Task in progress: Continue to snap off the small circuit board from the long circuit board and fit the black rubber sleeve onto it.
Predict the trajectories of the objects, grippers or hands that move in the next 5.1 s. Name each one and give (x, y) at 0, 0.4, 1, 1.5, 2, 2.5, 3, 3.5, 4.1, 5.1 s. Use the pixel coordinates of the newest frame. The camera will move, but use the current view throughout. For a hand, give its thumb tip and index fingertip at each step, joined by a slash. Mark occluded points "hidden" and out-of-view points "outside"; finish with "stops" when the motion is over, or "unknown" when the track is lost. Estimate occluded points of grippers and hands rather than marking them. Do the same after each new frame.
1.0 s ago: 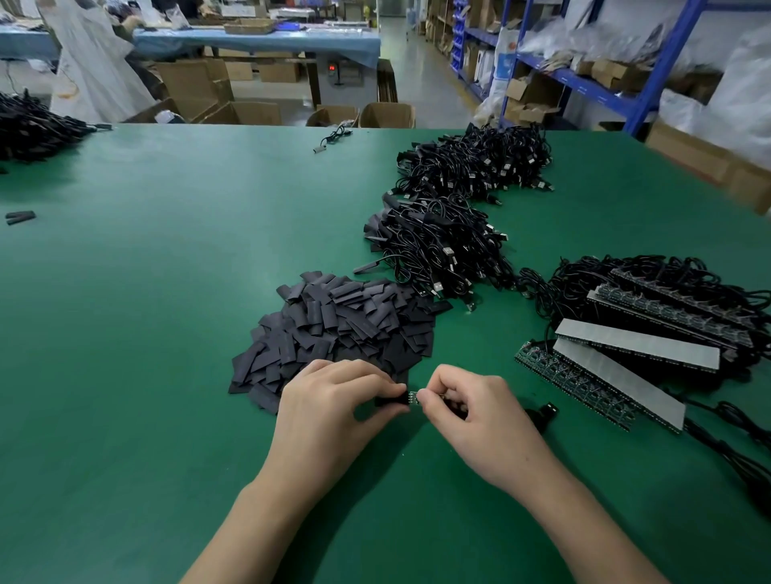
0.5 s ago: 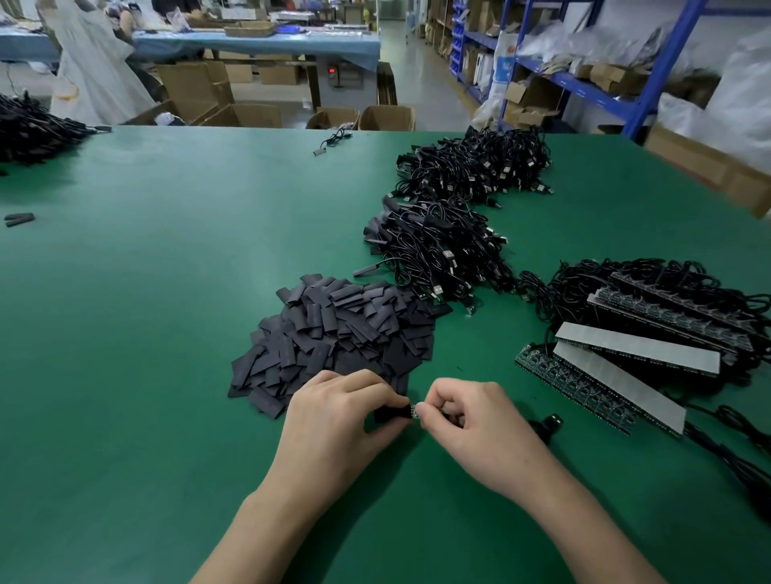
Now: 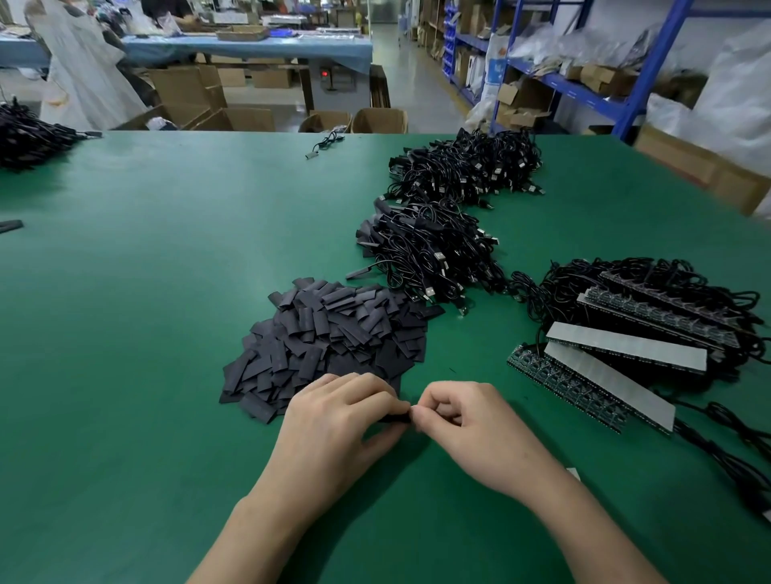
black USB cable with small circuit board: (458, 420) (466, 423) (459, 429) (458, 420) (458, 418) (467, 440) (464, 441) (465, 443) (478, 454) (471, 462)
left hand: (406, 418)/(400, 413) (400, 418)/(397, 407) (408, 418)/(404, 409) (409, 417)/(405, 410) (407, 414)/(404, 406) (410, 413)/(407, 395) (407, 419)/(405, 398) (405, 416)/(402, 398) (408, 415)/(407, 396) (416, 421)/(412, 391)
right hand: (410, 410)/(426, 431) (424, 414)/(434, 430) (420, 419)/(428, 433) (417, 416)/(426, 431) (415, 412)/(422, 434) (425, 404)/(424, 428) (420, 409)/(423, 429) stops

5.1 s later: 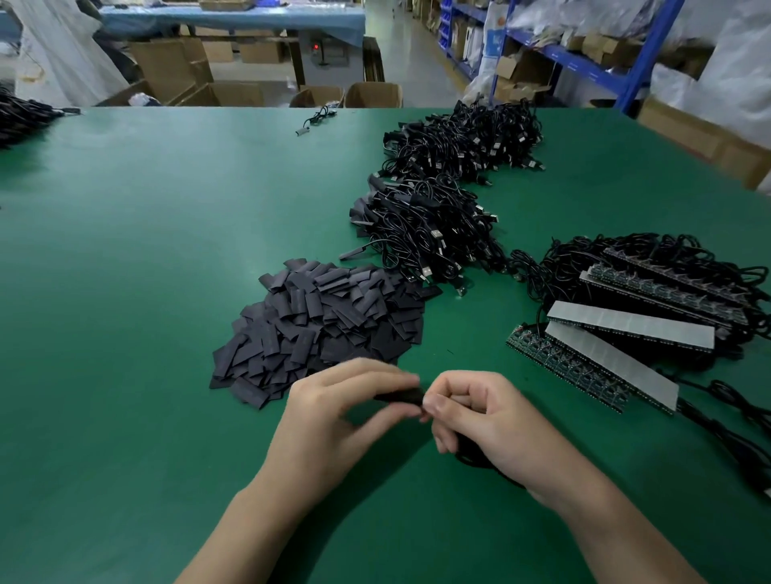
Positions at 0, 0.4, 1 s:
black rubber sleeve: (402, 395) (408, 372) (381, 361)
black USB cable with small circuit board: (470, 446) (458, 443) (427, 430)
left hand: (413, 404)/(409, 374) (394, 378)/(391, 347) (364, 351)/(367, 333)
right hand: (421, 394)/(421, 423) (420, 384)/(413, 407) (404, 418)/(407, 419)

